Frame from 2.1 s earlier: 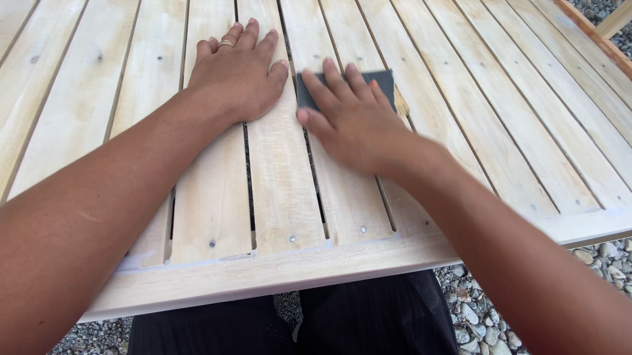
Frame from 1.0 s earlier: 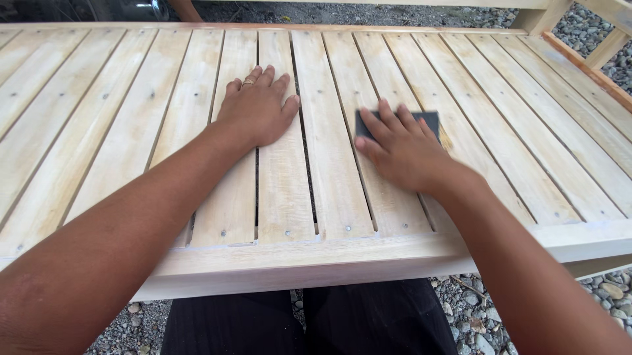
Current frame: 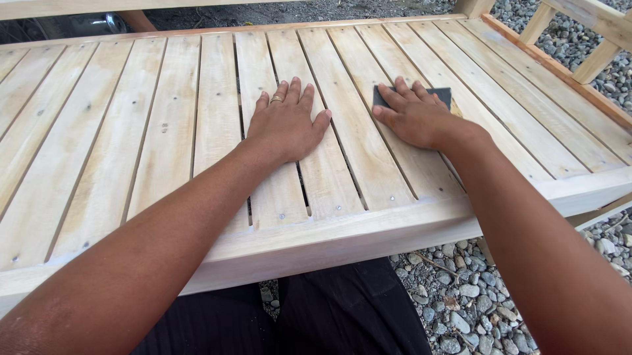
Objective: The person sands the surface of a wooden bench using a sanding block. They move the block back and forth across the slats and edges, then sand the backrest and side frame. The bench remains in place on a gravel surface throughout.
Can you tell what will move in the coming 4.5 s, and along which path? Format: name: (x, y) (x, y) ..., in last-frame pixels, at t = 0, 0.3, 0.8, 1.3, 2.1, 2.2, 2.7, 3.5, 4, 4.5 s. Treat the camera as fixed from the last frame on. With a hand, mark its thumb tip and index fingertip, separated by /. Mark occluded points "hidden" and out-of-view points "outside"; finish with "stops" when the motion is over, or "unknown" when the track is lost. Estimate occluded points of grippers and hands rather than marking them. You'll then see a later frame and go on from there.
dark sandpaper sanding block: (413, 103) (434, 119) (440, 135) (426, 127) (416, 135) (419, 127) (414, 122) (424, 149) (454, 129) (452, 131)
left hand: (327, 114)/(311, 86) (327, 114)/(312, 86) (328, 116)/(312, 89) (328, 113)/(312, 86) (383, 132)/(369, 98) (394, 134)/(379, 101) (392, 130)/(382, 100) unknown
right hand: (378, 111)/(383, 86) (396, 128)/(402, 101) (396, 144)/(406, 116) (383, 133)/(391, 104) (401, 141)/(395, 115) (403, 137)/(400, 108) (399, 132)/(407, 103) (412, 160)/(430, 128) (442, 143)/(462, 115) (443, 141)/(466, 117)

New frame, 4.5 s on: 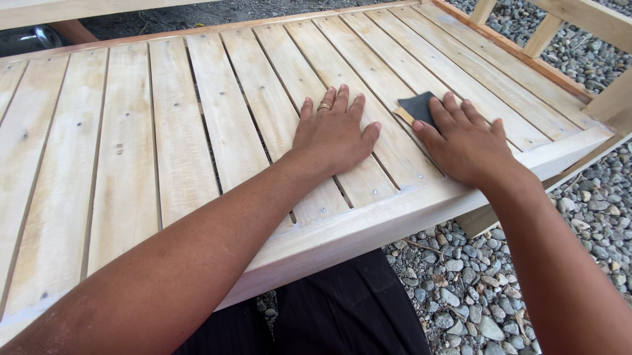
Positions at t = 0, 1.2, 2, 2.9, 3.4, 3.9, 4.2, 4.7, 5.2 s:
dark sandpaper sanding block: (423, 112) (434, 109) (424, 104) (409, 84) (429, 102) (439, 103) (442, 78) (442, 88) (510, 112)
left hand: (376, 125)/(360, 95) (379, 127)/(362, 97) (380, 126)/(363, 97) (393, 128)/(375, 81) (400, 117)/(379, 85) stops
right hand: (416, 124)/(433, 97) (433, 122)/(433, 96) (421, 115)/(424, 89) (403, 97)/(400, 77) (423, 116)/(426, 94) (429, 120)/(439, 98) (428, 87)/(435, 68) (432, 97)/(440, 78) (496, 123)/(506, 102)

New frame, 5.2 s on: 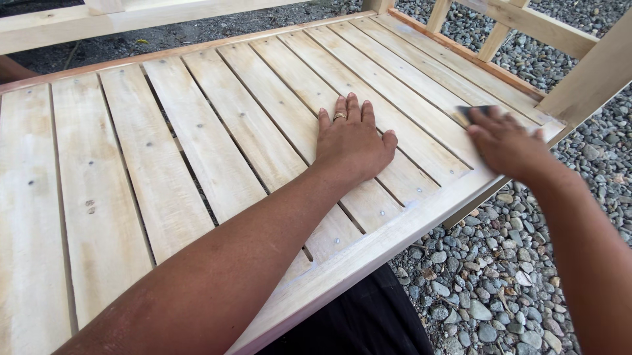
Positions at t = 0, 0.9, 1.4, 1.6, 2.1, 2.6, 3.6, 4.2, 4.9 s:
dark sandpaper sanding block: (480, 117) (516, 126) (521, 118) (518, 118) (543, 141) (521, 170) (511, 178) (540, 157) (545, 153)
left hand: (389, 132)/(365, 101) (389, 133)/(367, 103) (390, 135)/(368, 104) (392, 133)/(369, 104) (396, 135)/(372, 105) (396, 136)/(371, 107) (497, 159)/(460, 117) stops
right hand: (470, 129)/(474, 109) (499, 137)/(512, 121) (522, 125)/(532, 116) (522, 118)/(523, 109) (534, 157)/(553, 145) (516, 177)/(521, 163) (512, 185)/(513, 169) (533, 162)/(546, 148) (535, 159)/(550, 142)

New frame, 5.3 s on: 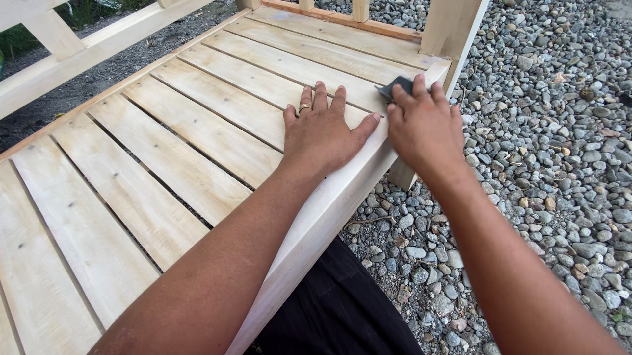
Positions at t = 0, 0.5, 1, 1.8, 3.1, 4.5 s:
dark sandpaper sanding block: (400, 92) (409, 90) (414, 112) (419, 116) (389, 79) (483, 39)
right hand: (394, 105)/(399, 84) (402, 106)/(408, 85) (397, 117)/(421, 105) (434, 95)/(404, 97) (383, 95)/(384, 78) (474, 48)/(498, 16)

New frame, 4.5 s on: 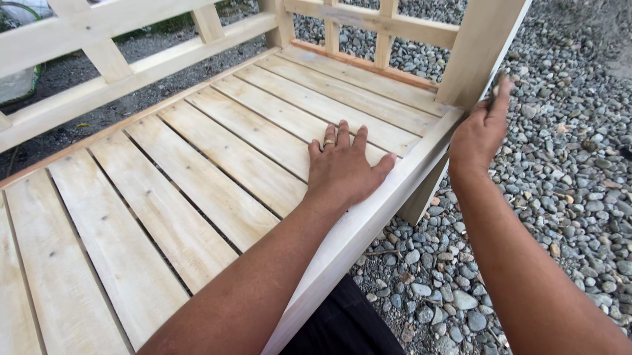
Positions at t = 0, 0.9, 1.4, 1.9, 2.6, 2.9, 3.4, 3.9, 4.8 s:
dark sandpaper sanding block: (495, 91) (479, 101) (482, 98) (483, 91) (493, 66) (501, 48) (487, 76) outside outside
right hand: (486, 98)/(509, 72) (474, 109)/(474, 97) (476, 99)/(477, 89) (478, 103)/(470, 95) (487, 73)/(506, 53) (496, 51)/(516, 32) (480, 81)/(497, 61) outside outside

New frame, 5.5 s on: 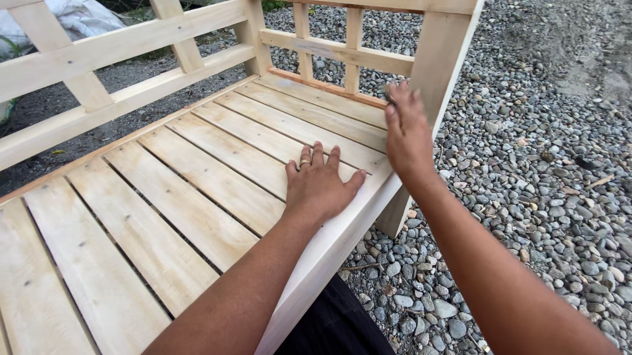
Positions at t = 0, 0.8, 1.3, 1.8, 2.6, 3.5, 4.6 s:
dark sandpaper sanding block: (393, 99) (386, 135) (405, 126) (420, 134) (402, 169) (403, 165) (393, 171)
right hand: (388, 108)/(390, 85) (361, 143)/(369, 123) (395, 139)/(408, 117) (395, 142)/(425, 131) (399, 167)/(398, 168) (389, 159)/(409, 162) (370, 178)/(400, 167)

